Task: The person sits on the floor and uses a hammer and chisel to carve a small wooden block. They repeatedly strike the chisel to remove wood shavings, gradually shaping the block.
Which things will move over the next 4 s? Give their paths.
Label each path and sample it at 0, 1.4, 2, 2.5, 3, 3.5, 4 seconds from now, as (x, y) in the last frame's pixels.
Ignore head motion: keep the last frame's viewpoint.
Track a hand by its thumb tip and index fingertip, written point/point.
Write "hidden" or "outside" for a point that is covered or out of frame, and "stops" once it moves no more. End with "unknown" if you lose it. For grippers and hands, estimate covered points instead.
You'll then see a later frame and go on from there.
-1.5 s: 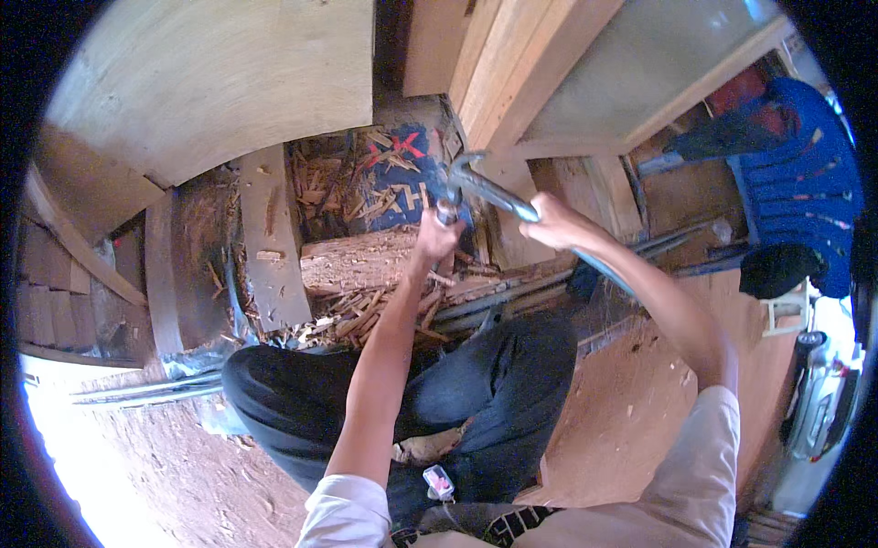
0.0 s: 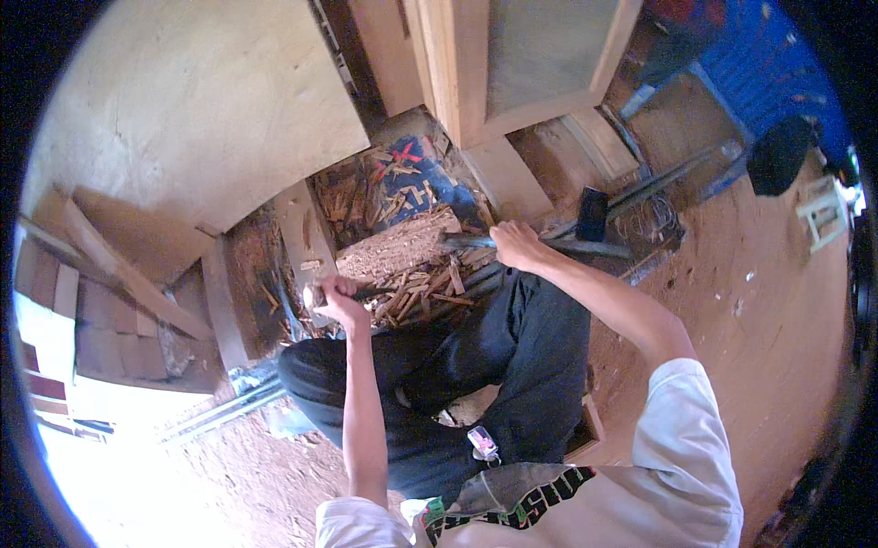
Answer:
claw hammer with blue handle: (510, 245) (506, 232) (509, 234) (500, 207) (510, 200) (502, 211) (496, 140)
wooden-handled chisel: (338, 293) (391, 204) (394, 205) (390, 196) (396, 197) (389, 196) (413, 187)
left hand: (331, 273)/(331, 290) (398, 184)/(379, 189) (399, 182)/(391, 187) (393, 178)/(388, 178) (405, 186)/(386, 183) (397, 182)/(395, 189) (426, 182)/(422, 190)
right hand: (504, 246)/(500, 242) (501, 227)/(500, 215) (499, 231)/(501, 217) (488, 219)/(502, 219) (493, 211)/(516, 222) (493, 225)/(514, 230) (473, 156)/(502, 162)

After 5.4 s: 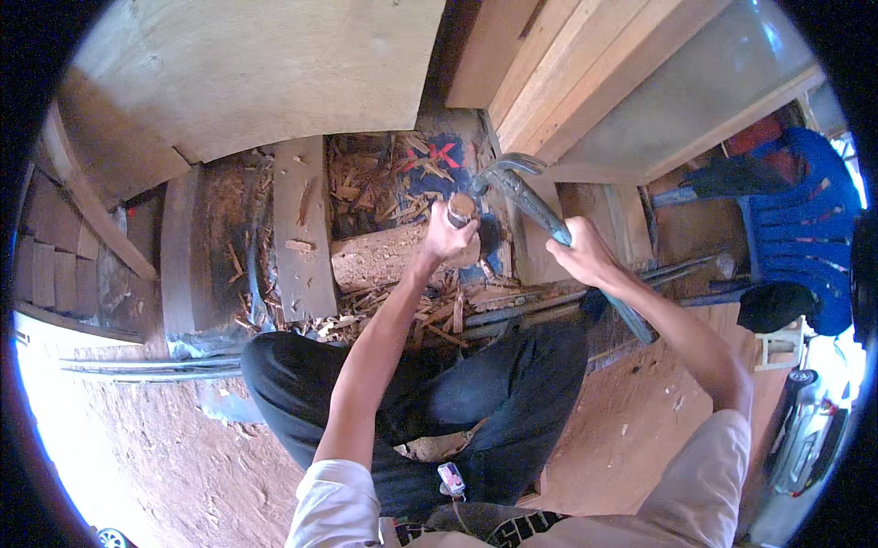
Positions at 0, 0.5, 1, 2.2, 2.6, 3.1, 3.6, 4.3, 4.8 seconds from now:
claw hammer with blue handle: (556, 229) (565, 222) (561, 218) (584, 222) (543, 278) (544, 293) (599, 231) (570, 250) (537, 282)
wooden-handled chisel: (460, 215) (458, 225) (459, 221) (438, 234) (403, 227) (425, 222) (454, 226) (411, 220) (417, 223)
left hand: (476, 221)/(473, 213) (474, 232)/(469, 218) (475, 228)/(468, 216) (449, 228)/(438, 222) (413, 203)/(405, 211) (447, 216)/(429, 204) (471, 229)/(461, 215) (433, 211)/(427, 213) (438, 216)/(430, 217)
right hand: (551, 242)/(568, 249) (555, 234)/(572, 245) (552, 231)/(567, 237) (563, 240)/(574, 252) (539, 296)/(552, 304) (542, 307)/(556, 316) (577, 247)/(590, 264) (554, 266)/(567, 279) (529, 297)/(536, 304)

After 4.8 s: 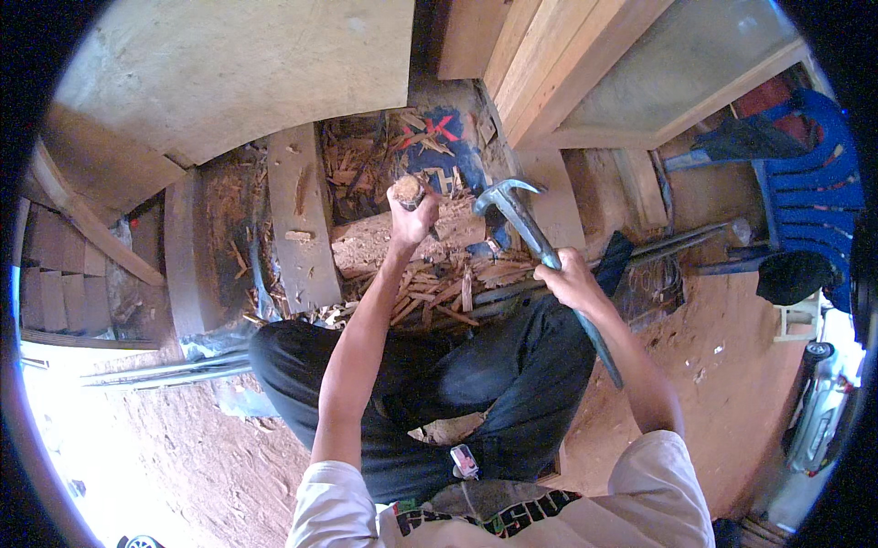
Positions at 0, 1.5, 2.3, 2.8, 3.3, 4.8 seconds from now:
claw hammer with blue handle: (546, 255) (586, 222) (620, 160) (643, 178) (632, 171) (593, 198)
wooden-handled chisel: (414, 201) (435, 192) (460, 206) (466, 207) (470, 207) (459, 212)
left hand: (436, 192)/(428, 194) (457, 194)/(442, 185) (478, 212)/(471, 214) (480, 212)/(473, 213) (483, 212)/(475, 216) (471, 220)/(457, 199)
right hand: (538, 272)/(546, 279) (564, 242)/(582, 248) (585, 182)/(598, 196) (593, 197)/(600, 207) (587, 188)/(594, 198) (563, 216)/(580, 225)

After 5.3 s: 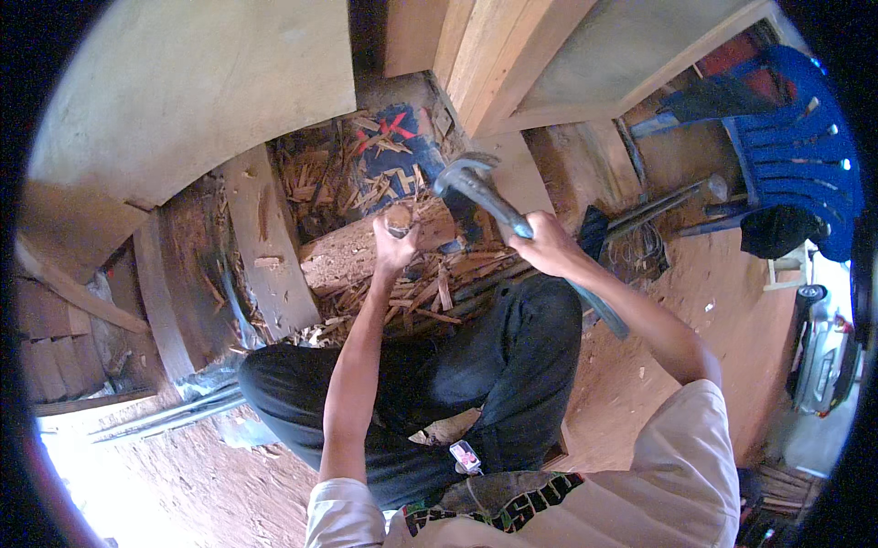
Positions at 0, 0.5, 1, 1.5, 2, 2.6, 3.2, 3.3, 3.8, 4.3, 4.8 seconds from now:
claw hammer with blue handle: (521, 227) (497, 243) stops
wooden-handled chisel: (399, 226) (358, 252) (363, 242) (374, 250) (373, 247) (411, 263) (345, 245) (349, 242) (355, 226) (357, 238) (335, 249)
left hand: (416, 222)/(398, 213) (359, 226)/(352, 236) (369, 217)/(362, 227) (375, 226)/(366, 238) (378, 220)/(373, 231) (388, 232)/(399, 250) (344, 211)/(347, 223) (353, 208)/(350, 218) (373, 199)/(361, 200) (361, 212)/(357, 220) (324, 228)/(329, 242)
right hand: (514, 241)/(525, 242) (494, 249)/(499, 243) (489, 250)/(493, 242) (487, 248)/(491, 237) (482, 249)/(487, 239) (482, 249)/(484, 235) (478, 248)/(482, 236) (478, 247)/(483, 237) (481, 246)/(486, 232) (486, 250)/(494, 240) (492, 248)/(502, 241)

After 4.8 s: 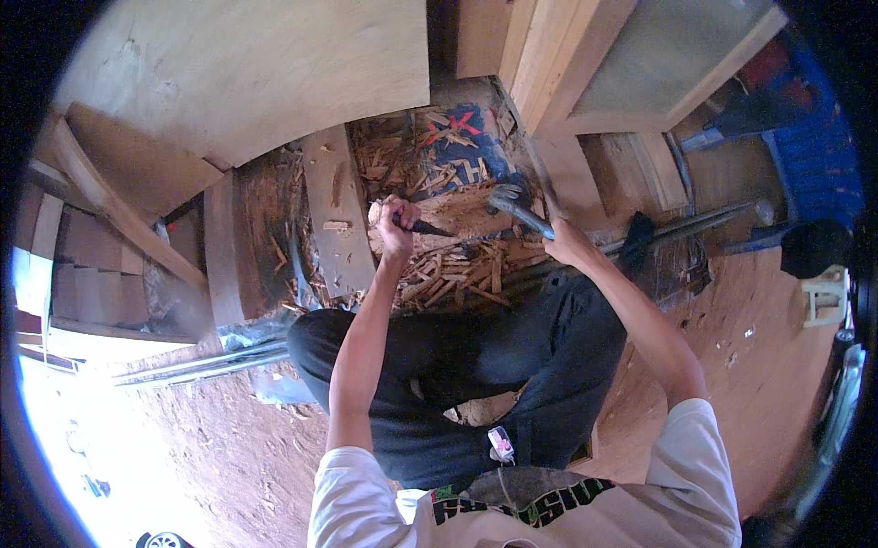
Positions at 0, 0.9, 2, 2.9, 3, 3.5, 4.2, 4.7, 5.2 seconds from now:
claw hammer with blue handle: (547, 232) (552, 221) (517, 187) (561, 114) (552, 136) (560, 100) (545, 192) (556, 230) (552, 236)
wooden-handled chisel: (402, 219) (433, 207) (451, 203) (468, 203) (466, 204) (462, 197) (426, 196) (407, 214) (423, 225)
left hand: (395, 199)/(397, 213) (458, 204)/(449, 203) (468, 206)/(459, 212) (482, 217)/(481, 215) (482, 216)/(480, 215) (480, 203)/(468, 210) (443, 189)/(440, 194) (416, 196)/(409, 201) (432, 202)/(427, 213)
right hand: (545, 239)/(555, 235) (556, 230)/(563, 229) (520, 203)/(537, 198) (524, 153)/(537, 154) (529, 176)/(544, 171) (524, 139)/(538, 134) (543, 209)/(559, 211) (552, 234)/(562, 233) (548, 239)/(551, 234)

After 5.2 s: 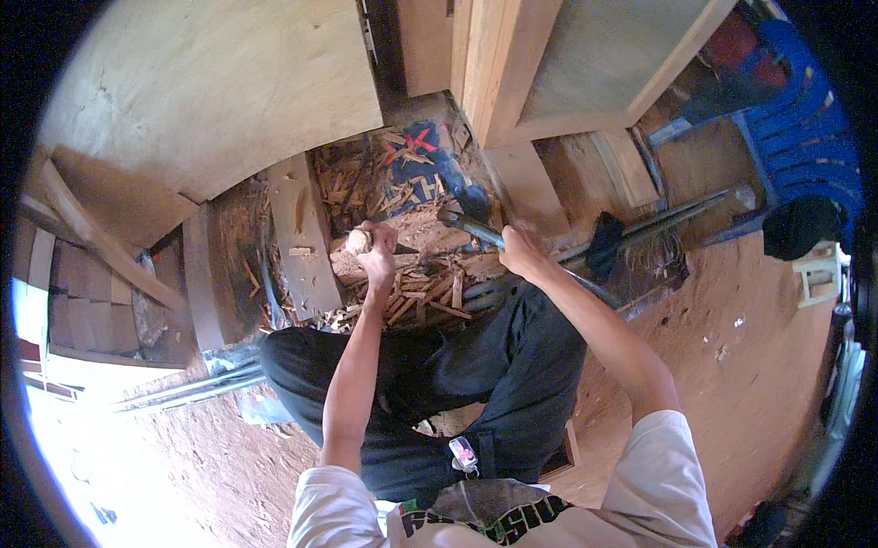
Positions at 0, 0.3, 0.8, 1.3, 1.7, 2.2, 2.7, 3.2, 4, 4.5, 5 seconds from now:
claw hammer with blue handle: (510, 245) (510, 246) (508, 235) (537, 241) (455, 223) (462, 195) (476, 223) (515, 239) (514, 248) stops
wooden-handled chisel: (376, 245) (386, 240) (401, 263) (405, 247) (404, 247) (403, 238) (396, 232) (390, 223) (374, 238) (383, 242) (405, 216)
left hand: (383, 222)/(379, 234) (402, 225)/(394, 230) (410, 246)/(406, 250) (419, 243)/(410, 234) (414, 236)/(407, 235) (412, 229)/(412, 224) (414, 224)/(414, 229) (410, 216)/(406, 223) (378, 216)/(370, 224) (389, 220)/(384, 233) (419, 211)/(416, 224)
right hand: (505, 249)/(509, 243) (504, 250)/(507, 244) (502, 240)/(510, 236) (500, 245)/(492, 229) (450, 244)/(456, 234) (457, 213)/(476, 210) (466, 240)/(486, 240) (514, 245)/(520, 237) (513, 252)/(517, 246) (508, 254)/(511, 246) (506, 251)/(508, 242)

